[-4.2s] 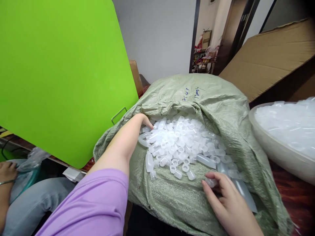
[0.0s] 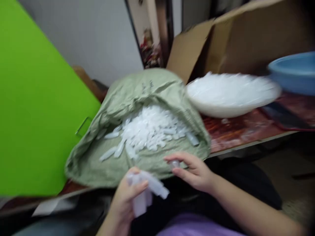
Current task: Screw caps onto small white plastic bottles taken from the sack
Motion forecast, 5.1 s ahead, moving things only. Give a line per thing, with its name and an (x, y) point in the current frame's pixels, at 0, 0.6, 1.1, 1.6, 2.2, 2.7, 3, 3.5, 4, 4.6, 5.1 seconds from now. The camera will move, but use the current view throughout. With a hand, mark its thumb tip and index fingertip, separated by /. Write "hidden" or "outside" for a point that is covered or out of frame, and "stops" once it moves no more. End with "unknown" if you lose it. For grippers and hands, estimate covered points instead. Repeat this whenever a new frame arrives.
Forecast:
bunch of small white plastic bottles: (145, 190) (162, 204) (162, 203) (166, 215) (170, 208) (167, 201) (171, 199) (172, 199) (170, 194) stops
small translucent plastic cap: (175, 164) (177, 197) (189, 197) (203, 180) (222, 158) (187, 194) (182, 192) (182, 193) (181, 189) (178, 191) hidden
left hand: (158, 178)/(155, 175) (161, 190)/(163, 193) (167, 198)/(159, 196) (175, 217)/(173, 208) (175, 205)/(169, 195) (168, 187)/(166, 188) (169, 186)/(170, 188) (171, 187)/(170, 187) (168, 183)/(166, 182) stops
right hand: (172, 172)/(164, 163) (186, 206)/(176, 202) (185, 193)/(183, 194) (181, 208)/(183, 210) (226, 150)/(217, 147) (187, 200)/(181, 190) (189, 202)/(179, 197) (185, 202)/(180, 200) (182, 189)/(181, 191) (175, 194)/(182, 201) (174, 189)/(176, 196)

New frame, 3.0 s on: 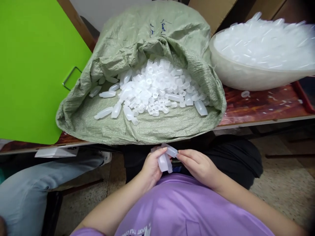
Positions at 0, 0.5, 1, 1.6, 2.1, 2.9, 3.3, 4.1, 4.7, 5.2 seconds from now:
small translucent plastic cap: hidden hidden hidden hidden hidden (186, 109) (171, 161) (183, 156) stops
left hand: (166, 148)/(167, 149) (167, 149)/(166, 149) (165, 145)/(163, 144) (164, 146)/(162, 145) (164, 145)/(162, 144) (162, 149)/(163, 146) (164, 147)/(165, 146) (174, 157)/(173, 151) (174, 154)/(173, 149) (173, 153)/(172, 149)
right hand: (184, 162)/(175, 157) (178, 161)/(174, 159) (178, 151)/(176, 153) (171, 154)/(175, 160) (170, 151)/(170, 156) (181, 110)/(184, 103) (172, 165)/(165, 159) (184, 161)/(181, 158) (180, 157)/(179, 153) (181, 152)/(178, 158)

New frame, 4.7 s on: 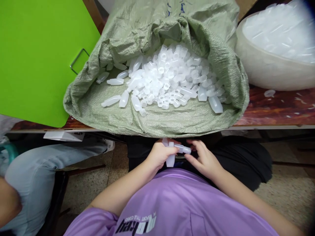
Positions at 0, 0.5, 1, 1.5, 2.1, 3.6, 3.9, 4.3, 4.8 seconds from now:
bunch of small white plastic bottles: (172, 153) (173, 153) (170, 153) (172, 150) (174, 167) (173, 155) (174, 155) (173, 160) (174, 156)
small translucent plastic cap: (188, 151) (186, 153) (181, 153) hidden hidden hidden hidden hidden hidden
small translucent plastic cap: hidden hidden hidden hidden (189, 102) (184, 156) (185, 157) (185, 162) (181, 157)
left hand: (180, 150)/(180, 144) (179, 149)/(178, 144) (176, 150)/(174, 147) (180, 142)/(176, 138) (180, 180)/(183, 173) (179, 164)/(179, 158) (180, 167)/(180, 158) (178, 172)/(180, 162) (176, 164)/(177, 158)
right hand: (185, 153)/(185, 149) (187, 149)/(183, 153) (180, 151)/(180, 158) (193, 143)/(190, 145) (189, 107)/(188, 100) (184, 158)/(182, 158) (184, 158)/(183, 160) (183, 165)/(190, 170) (178, 151)/(184, 163)

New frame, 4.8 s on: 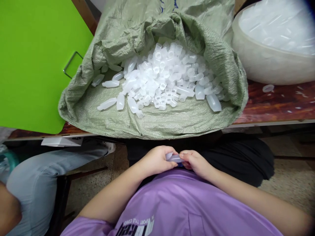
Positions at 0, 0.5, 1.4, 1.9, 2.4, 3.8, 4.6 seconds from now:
bunch of small white plastic bottles: (173, 158) (173, 155) (173, 150) (172, 145) (173, 147) (173, 142) hidden
small translucent plastic cap: hidden hidden (182, 153) (179, 145) (180, 148) hidden hidden
left hand: (176, 166)/(177, 160) (175, 139)/(176, 138) (172, 142)/(172, 146) (173, 139)/(171, 141) (175, 139)/(174, 142) (175, 137)/(173, 139) (109, 113)/(112, 98)
right hand: (177, 153)/(184, 164) (184, 139)/(182, 143) (184, 155)/(177, 152) (177, 148)/(173, 145) (177, 145)/(176, 153) (180, 140)/(180, 153) (181, 101)/(181, 97)

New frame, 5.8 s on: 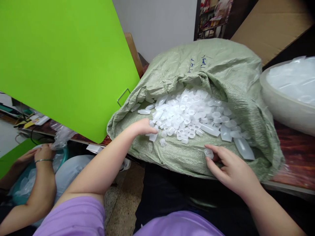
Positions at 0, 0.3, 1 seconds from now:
bunch of small white plastic bottles: (153, 133) (151, 128) (157, 150)
small translucent plastic cap: (209, 153) (210, 154) (195, 163)
left hand: (158, 132)/(152, 128) (151, 134)/(149, 127) (156, 158)/(154, 139)
right hand: (208, 158)/(205, 148) (208, 159)/(205, 149) (193, 170)/(191, 158)

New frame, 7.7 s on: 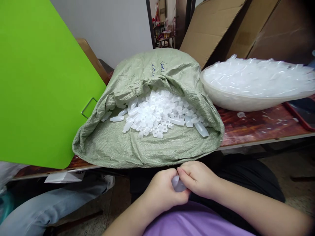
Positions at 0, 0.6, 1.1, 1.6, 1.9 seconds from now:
bunch of small white plastic bottles: (178, 183) (169, 177) (159, 171) (166, 162) (172, 164)
small translucent plastic cap: hidden (160, 136) (165, 143) (190, 156) (196, 163)
left hand: (189, 192)/(185, 187) (179, 168)/(183, 163) (152, 155)/(161, 163) (162, 168)/(161, 159) (168, 178)/(176, 173)
right hand: (177, 171)/(185, 185) (159, 140)/(160, 135) (164, 148)/(164, 142) (188, 159)/(187, 152) (189, 156)/(187, 159)

